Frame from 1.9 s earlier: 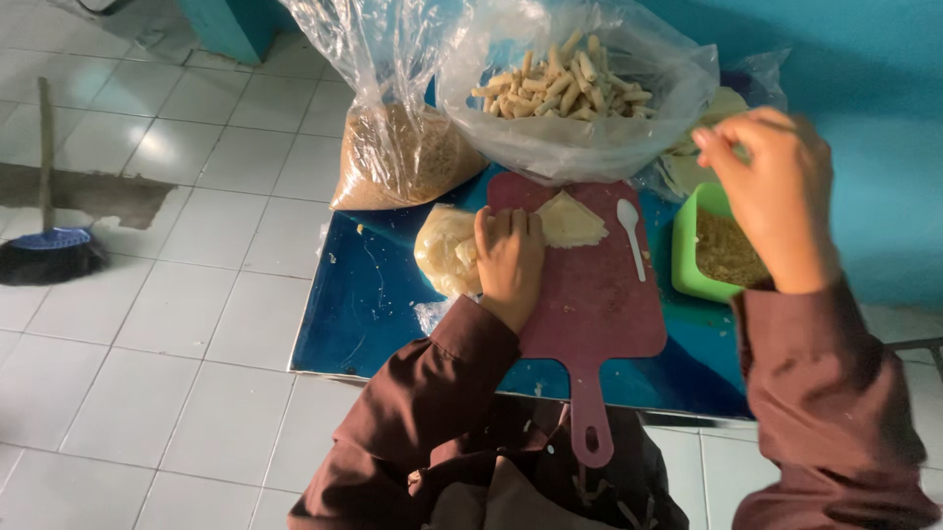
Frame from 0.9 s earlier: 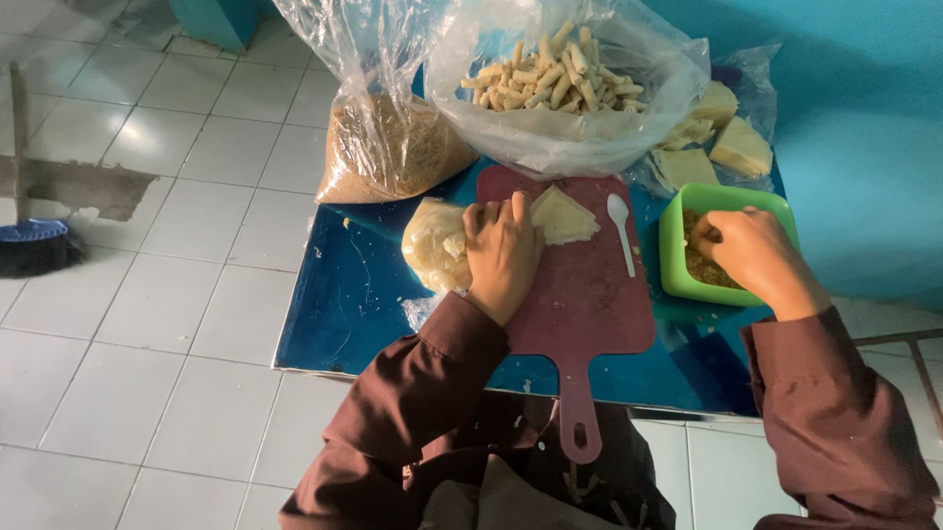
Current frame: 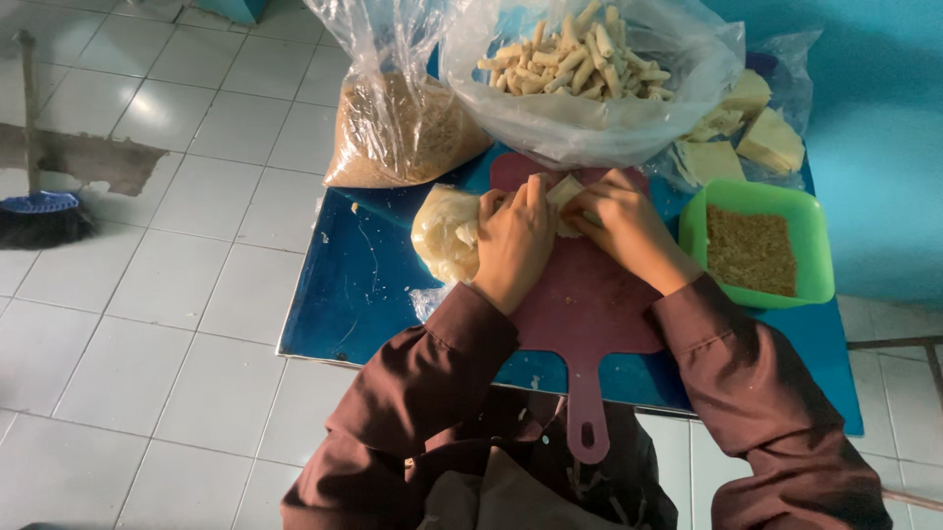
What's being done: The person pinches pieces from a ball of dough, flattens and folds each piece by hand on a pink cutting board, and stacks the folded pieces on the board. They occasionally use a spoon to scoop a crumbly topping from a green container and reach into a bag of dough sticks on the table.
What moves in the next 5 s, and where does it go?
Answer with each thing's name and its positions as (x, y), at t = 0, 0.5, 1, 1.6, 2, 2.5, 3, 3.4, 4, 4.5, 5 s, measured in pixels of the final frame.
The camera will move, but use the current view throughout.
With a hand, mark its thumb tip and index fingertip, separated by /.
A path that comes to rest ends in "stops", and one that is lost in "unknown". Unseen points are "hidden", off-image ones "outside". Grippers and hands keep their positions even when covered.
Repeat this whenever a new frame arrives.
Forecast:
thin pale dough wrapper: (566, 203) (496, 196) (481, 223) (512, 244) (528, 257) (501, 251) (456, 238) (461, 250) (463, 249) (478, 248) (475, 238)
left hand: (549, 201)/(541, 183) (476, 191)/(466, 169) (471, 226)/(464, 207) (500, 240)/(495, 220) (515, 253)/(510, 238) (484, 260)/(486, 242) (447, 251)/(448, 231) (452, 263)/(444, 231) (452, 261)/(447, 254) (476, 261)/(464, 255) (466, 243)/(458, 237)
right hand: (573, 222)/(569, 211) (505, 206)/(500, 198) (504, 236)/(497, 228) (525, 253)/(526, 241) (556, 259)/(563, 256) (525, 253)/(534, 244) (471, 243)/(472, 225) (476, 258)/(471, 246) (475, 284)/(467, 253) (490, 253)/(485, 235) (484, 249)/(479, 221)

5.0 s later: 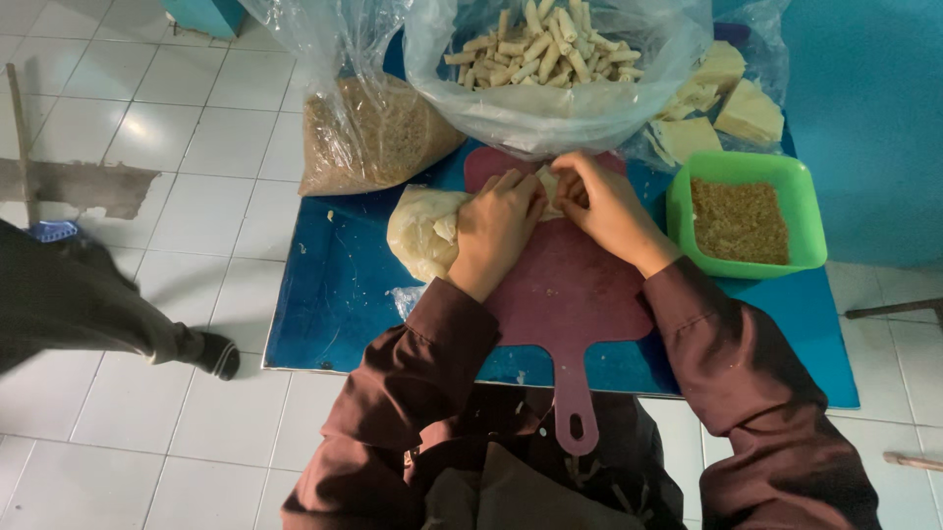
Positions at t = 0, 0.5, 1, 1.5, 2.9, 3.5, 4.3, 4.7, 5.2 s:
thin pale dough wrapper: (550, 193) (542, 185) (551, 193) (541, 188) (555, 182) (552, 169) (596, 76) hidden hidden
left hand: (540, 198)/(532, 192) (533, 205)/(530, 200) (544, 201)/(540, 192) (530, 198)/(532, 191) (538, 196)/(539, 163) (543, 200)/(542, 158) (558, 201)/(560, 193) (551, 205)/(550, 188) (541, 206)/(548, 197)
right hand: (558, 205)/(554, 173) (558, 214)/(558, 198) (564, 206)/(562, 197) (555, 203)/(548, 188) (581, 196)/(570, 186) (578, 186)/(558, 169) (621, 90)/(621, 62) (739, 168)/(735, 167) (711, 217)/(706, 208)

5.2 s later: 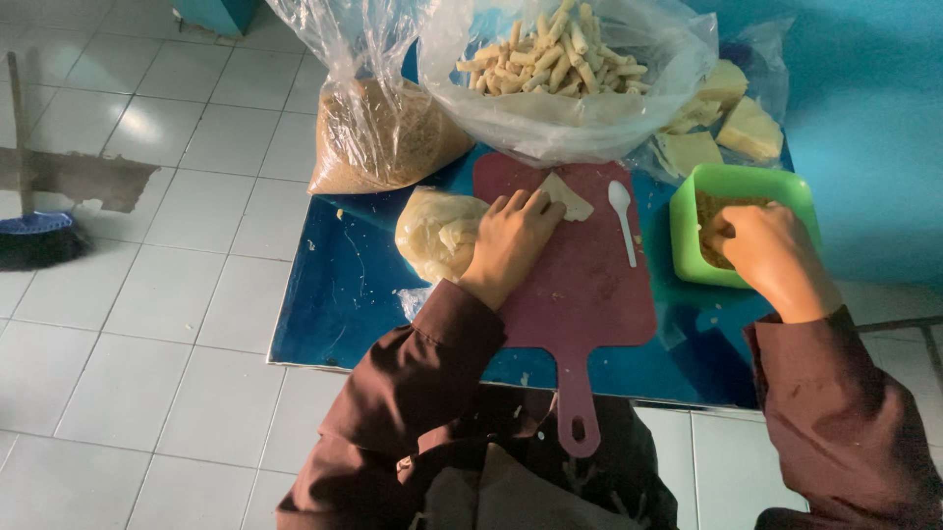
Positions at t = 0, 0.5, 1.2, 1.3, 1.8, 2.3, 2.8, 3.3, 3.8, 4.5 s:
thin pale dough wrapper: (566, 199) (566, 199) (569, 209) (568, 210) (564, 209) (556, 211) (551, 210) (565, 211) (558, 208) (546, 205)
left hand: (547, 222)/(555, 213) (534, 208)/(528, 203) (542, 207)/(536, 200) (543, 208)/(537, 198) (543, 206)/(535, 193) (544, 207)/(540, 192) (540, 212)/(540, 189) (548, 212)/(547, 186) (550, 216)/(551, 190) (542, 214)/(541, 182)
right hand: (715, 237)/(711, 228) (747, 212)/(749, 208) (571, 219)/(569, 211) (570, 219)/(565, 210) (567, 214)/(564, 205) (564, 207)/(562, 199) (563, 204)/(566, 196) (586, 206)/(598, 199) (576, 199)/(585, 192) (566, 206)/(562, 192)

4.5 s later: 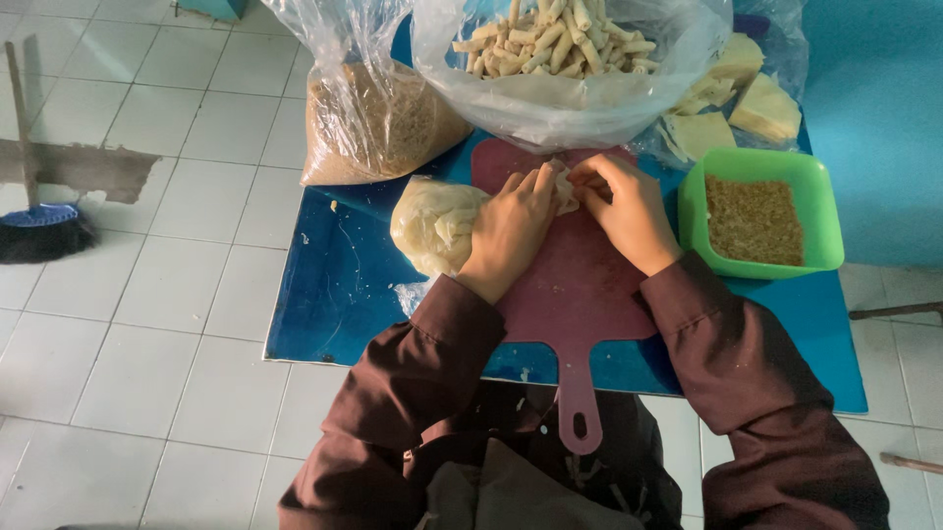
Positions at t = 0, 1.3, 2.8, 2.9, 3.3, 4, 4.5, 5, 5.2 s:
thin pale dough wrapper: (564, 190) (562, 190) (565, 182) (568, 181) (570, 173) stops
left hand: (556, 199)/(555, 167) (535, 218)/(555, 193) (557, 191)/(555, 185) (560, 198)/(555, 189) (558, 188)/(555, 180) (560, 180)/(560, 168) (556, 182)/(562, 170) (551, 178)/(557, 163) (551, 179)/(558, 158)
right hand: (580, 191)/(576, 177) (593, 207)/(571, 194) (584, 192)/(578, 181) (588, 194)/(580, 182) (578, 195)/(578, 184) (577, 176)/(581, 161) (577, 185)/(576, 173) (575, 174)/(575, 164) (573, 183)/(573, 170)

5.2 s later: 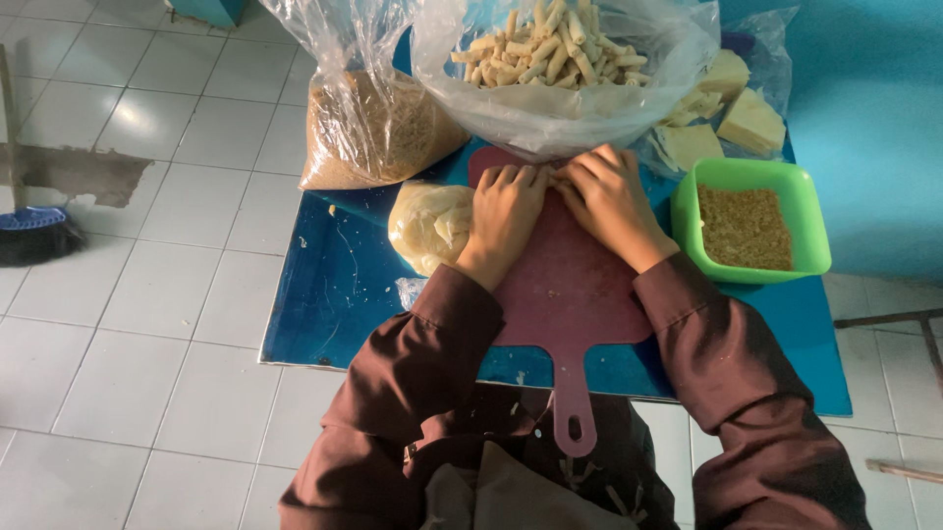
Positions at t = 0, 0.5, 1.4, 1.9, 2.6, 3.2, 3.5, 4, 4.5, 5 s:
thin pale dough wrapper: (553, 177) (552, 175) (545, 176) (539, 217) hidden hidden hidden hidden hidden hidden
thin stack of pale yellow dough wrappers: (688, 146) (688, 146) (688, 146) (688, 146) (688, 146) (688, 146) (688, 146) (651, 168) (518, 231) (504, 233)
left hand: (539, 186)/(546, 165) (534, 184)/(537, 173) (526, 191)/(534, 169) (517, 214)/(519, 198) (504, 236)/(511, 209) (508, 237)/(515, 218) (507, 238)/(515, 222) (513, 234)/(524, 211) (516, 227)/(525, 228) (503, 223)/(522, 217)
right hand: (561, 189)/(561, 177) (559, 178)/(559, 169) (563, 192)/(550, 177) (546, 213)/(547, 207) (652, 119)/(661, 115) (658, 160)/(666, 148) (632, 185)/(635, 156) (661, 143)/(662, 133) (533, 214)/(523, 184) (515, 262)/(522, 232)

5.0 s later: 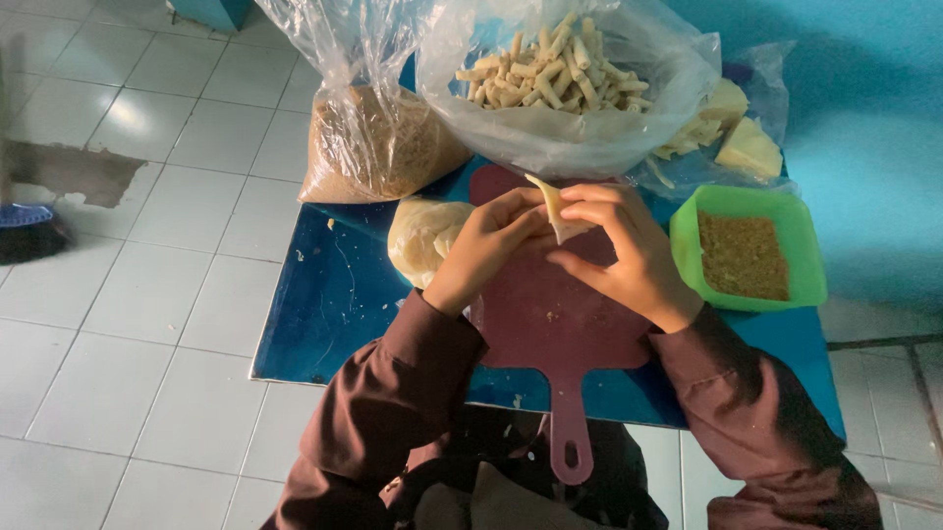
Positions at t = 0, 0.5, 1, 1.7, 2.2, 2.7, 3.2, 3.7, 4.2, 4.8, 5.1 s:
thin stack of pale yellow dough wrappers: (557, 211) (556, 208) (559, 192) (547, 226) (558, 232) (555, 216) (554, 212) (561, 207) (567, 208) (576, 221) (581, 216)
left hand: (539, 209)/(559, 204) (551, 219)/(547, 207) (500, 191)/(508, 193) (535, 205)/(554, 199) (539, 223)/(531, 220) (522, 213)/(515, 194) (536, 200)/(529, 161) (545, 191)/(549, 185) (554, 199)/(562, 179) (571, 210)/(575, 186) (571, 208)/(576, 186)
right hand: (555, 251)/(569, 214) (583, 216)/(568, 216) (643, 173)/(631, 170) (574, 216)/(559, 213) (579, 222)/(583, 218) (574, 216)/(585, 200) (575, 196)/(582, 185) (588, 191)/(601, 163) (581, 195)/(585, 187) (581, 208)/(589, 196) (599, 189)/(591, 193)

